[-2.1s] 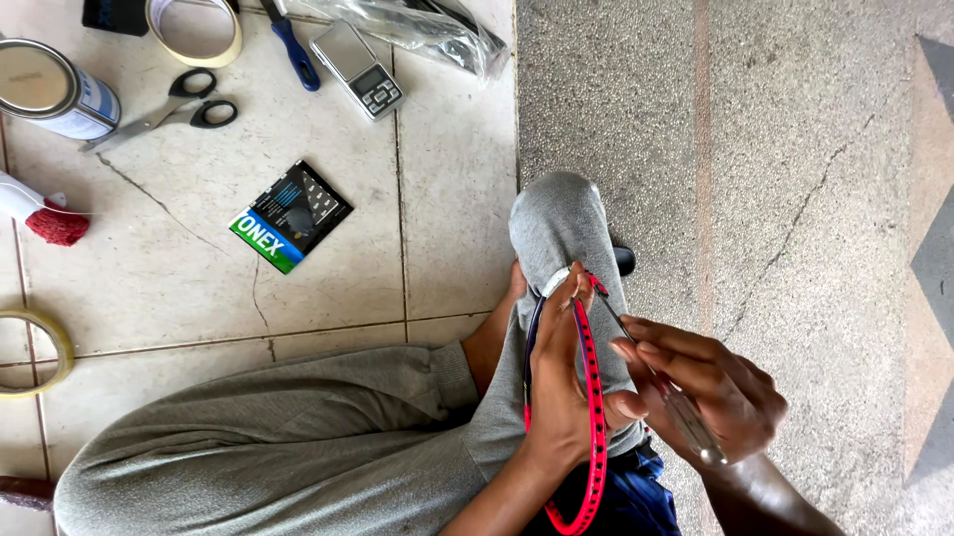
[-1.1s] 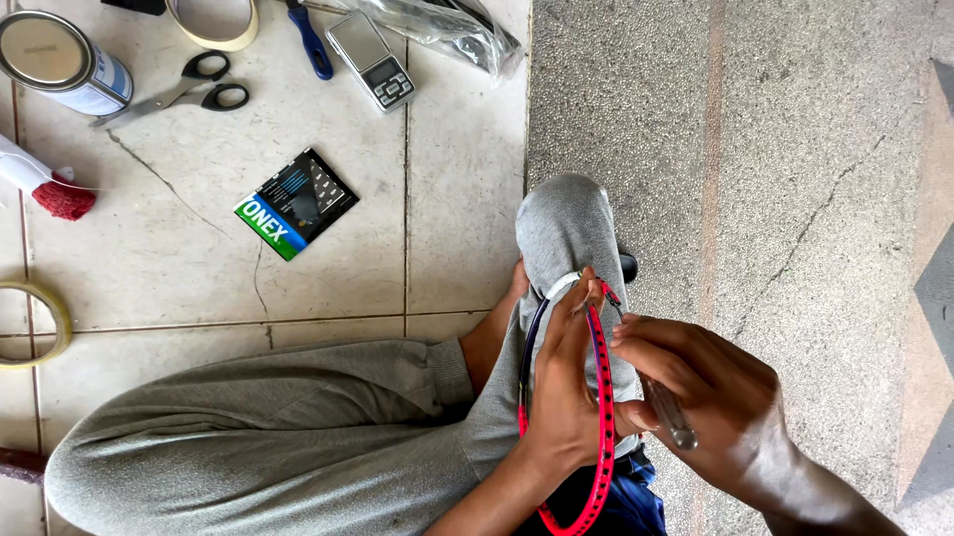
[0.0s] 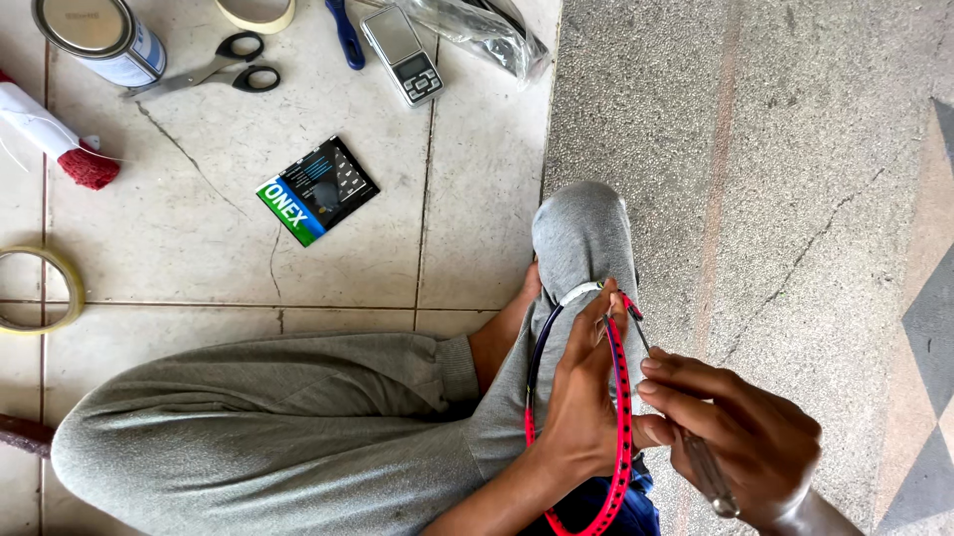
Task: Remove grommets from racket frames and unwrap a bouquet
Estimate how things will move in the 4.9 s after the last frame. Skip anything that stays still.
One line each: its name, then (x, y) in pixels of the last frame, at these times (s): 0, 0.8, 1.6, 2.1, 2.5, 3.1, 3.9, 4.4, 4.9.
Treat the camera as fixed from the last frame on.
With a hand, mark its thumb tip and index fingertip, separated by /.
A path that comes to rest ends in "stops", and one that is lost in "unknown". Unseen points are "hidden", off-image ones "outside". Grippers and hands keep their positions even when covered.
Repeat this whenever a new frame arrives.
pink unstrung badminton racket with blue grip: (622, 399) (614, 397) (593, 268) (593, 268) (593, 268) (593, 268) (593, 268) (611, 383) (608, 380)
clear-handled screwdriver: (680, 424) (685, 418) (391, 118) (379, 159) (376, 163) (373, 162) (547, 145) (862, 406) (742, 412)
black, blue and green card with YONEX lettering: (317, 191) (317, 191) (303, 179) (305, 173) (308, 176) (295, 171) (276, 163) (287, 161) (287, 161)
left hand: (661, 439)/(624, 296) (656, 440)/(614, 292) (348, 246)/(303, 216) (377, 257)/(315, 222) (377, 258)/(317, 222) unknown
right hand: (641, 416)/(641, 389) (646, 435)/(660, 407) (379, 112)/(373, 98) (385, 156)/(377, 162) (388, 154)/(383, 166) (382, 160)/(371, 167) (535, 126)/(520, 88) (794, 357)/(803, 358) (696, 378)/(719, 378)

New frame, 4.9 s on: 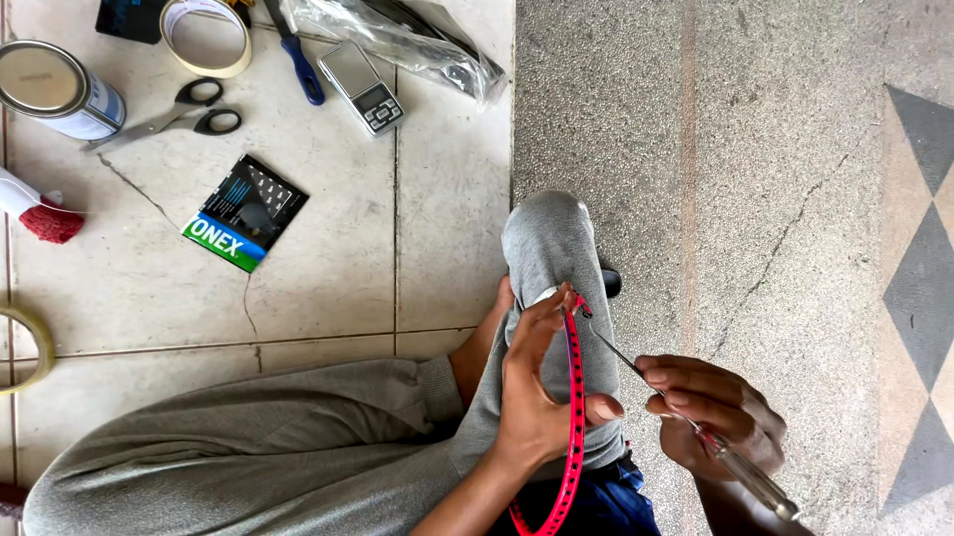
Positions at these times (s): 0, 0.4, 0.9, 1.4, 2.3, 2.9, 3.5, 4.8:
pink unstrung badminton racket with blue grip: (577, 402) (575, 404) (580, 406) (586, 407) (599, 405) (590, 401) (595, 405) (603, 404)
clear-handled screwdriver: (698, 429) (675, 411) (633, 390) (704, 441) (641, 402) (621, 392) (683, 423) (665, 420)
left hand: (617, 411)/(581, 299) (618, 412)/(584, 299) (623, 418)/(585, 299) (626, 419)/(580, 295) (621, 427)/(576, 296) (600, 427)/(573, 301) (614, 434)/(576, 305) (621, 441)/(569, 305)
right hand: (653, 398)/(674, 396) (645, 392)/(661, 386) (628, 390)/(609, 361) (656, 416)/(668, 404) (621, 395)/(614, 375) (587, 409)/(601, 369) (637, 379)/(641, 384) (626, 378)/(621, 384)

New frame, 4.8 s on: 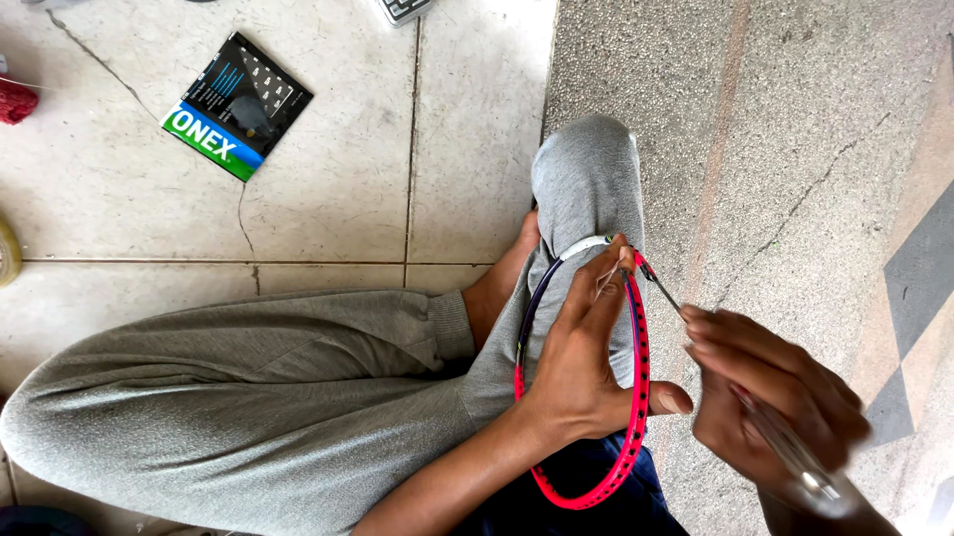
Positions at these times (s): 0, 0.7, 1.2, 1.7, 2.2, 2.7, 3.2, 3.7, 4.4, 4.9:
clear-handled screwdriver: (736, 390) (722, 390) (690, 367) (707, 375) (714, 380) (728, 403) (734, 395) (761, 407) (743, 401) (809, 390)
left hand: (681, 409)/(627, 249) (673, 406)/(625, 250) (679, 408)/(627, 249) (673, 408)/(629, 247) (679, 414)/(633, 255) (676, 411)/(630, 252) (676, 410)/(632, 254) (676, 410)/(632, 253) (673, 408)/(631, 253) (615, 416)/(617, 432)
right hand: (691, 339)/(689, 346) (683, 347)/(691, 353) (644, 373)/(676, 341) (668, 337)/(679, 343) (664, 369)/(678, 340) (692, 358)/(688, 355) (698, 344)/(701, 350) (722, 359)/(737, 366) (702, 354)/(707, 357) (756, 367)/(781, 362)

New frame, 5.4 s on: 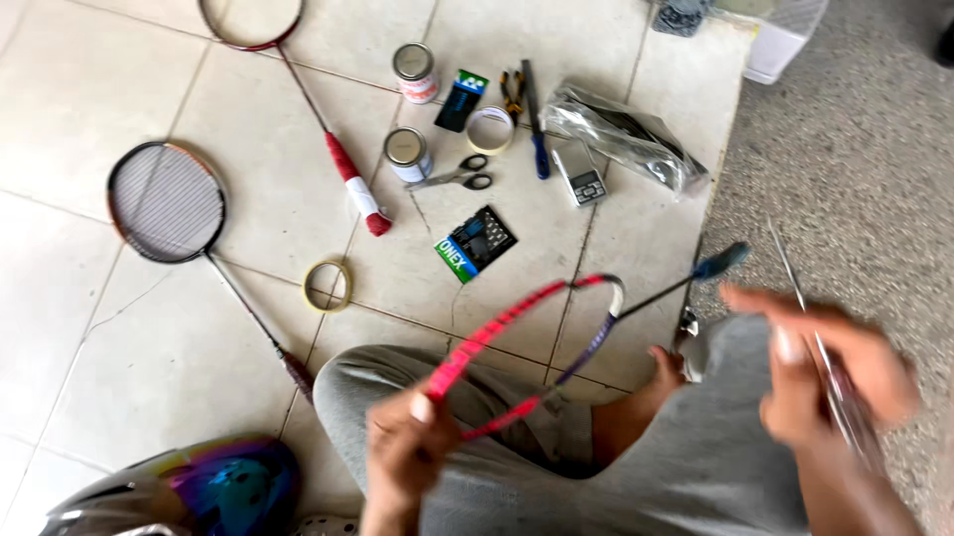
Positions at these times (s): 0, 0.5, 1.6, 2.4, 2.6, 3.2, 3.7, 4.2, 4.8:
pink unstrung badminton racket with blue grip: (611, 317) (489, 193) (416, 70) stops
clear-handled screwdriver: (824, 354) (641, 207) (503, 157) (551, 236) (522, 237) (522, 227) (535, 231) stops
left hand: (429, 402)/(425, 448) (261, 186)/(285, 174) (277, 184)/(343, 180) (325, 169)/(342, 177) (319, 172)/(343, 195) (423, 202)/(429, 189) (564, 226)/(597, 215) (584, 231)/(604, 262) (581, 233)/(599, 265)
right hand: (796, 313)/(754, 306) (596, 205)/(613, 196) (478, 128)/(489, 130) (528, 197)/(516, 191) (515, 235)/(513, 217) (511, 204)/(504, 199) (621, 103)/(620, 91) (618, 121)/(622, 121) (621, 109)/(626, 103)

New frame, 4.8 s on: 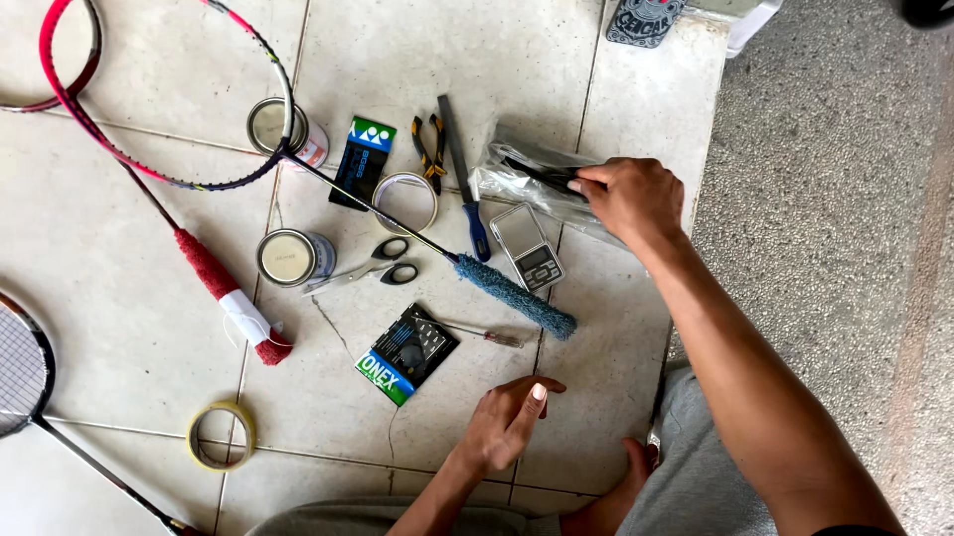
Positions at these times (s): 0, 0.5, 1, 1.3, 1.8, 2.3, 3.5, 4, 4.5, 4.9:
bunch of thin black fiber strips: (549, 177) (558, 173) (553, 169) (573, 135) (484, 378) (493, 424) (470, 400) (528, 354) (481, 342) (498, 331)
left hand: (537, 384)/(562, 395) (539, 394)/(559, 397) (542, 396)/(539, 417) (523, 397)/(553, 391) (440, 365)/(463, 333) (490, 379)/(507, 369) (466, 384)/(491, 369) (506, 412)/(524, 401) (476, 394)/(502, 386) (485, 405)/(508, 403)
right hand: (572, 178)/(577, 167) (583, 185)/(589, 182) (562, 183)/(580, 149) (565, 178)/(583, 148) (495, 404)/(498, 367) (522, 383)/(523, 354) (476, 352)/(468, 354) (547, 258)/(544, 259) (505, 334)/(504, 318) (490, 353)/(486, 355)

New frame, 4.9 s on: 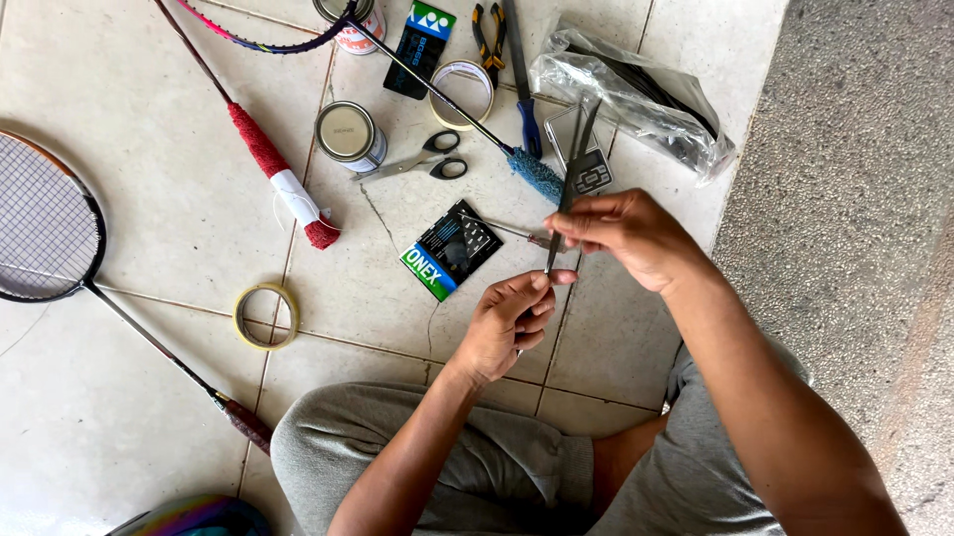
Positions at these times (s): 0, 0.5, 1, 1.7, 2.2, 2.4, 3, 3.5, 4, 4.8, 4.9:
bunch of thin black fiber strips: (565, 205) (587, 185) (581, 190) (576, 189) (565, 204) (565, 275) (539, 244) (499, 274) (529, 316) (522, 326) (526, 313)
right hand: (553, 229)/(547, 233) (576, 184)/(580, 189) (571, 187)/(576, 197) (566, 190)/(571, 202) (575, 190)/(575, 191) (563, 249)/(557, 224) (545, 268)/(540, 290) (522, 283)/(514, 274) (542, 269)/(527, 269) (525, 277)/(524, 266) (538, 264)/(534, 255)

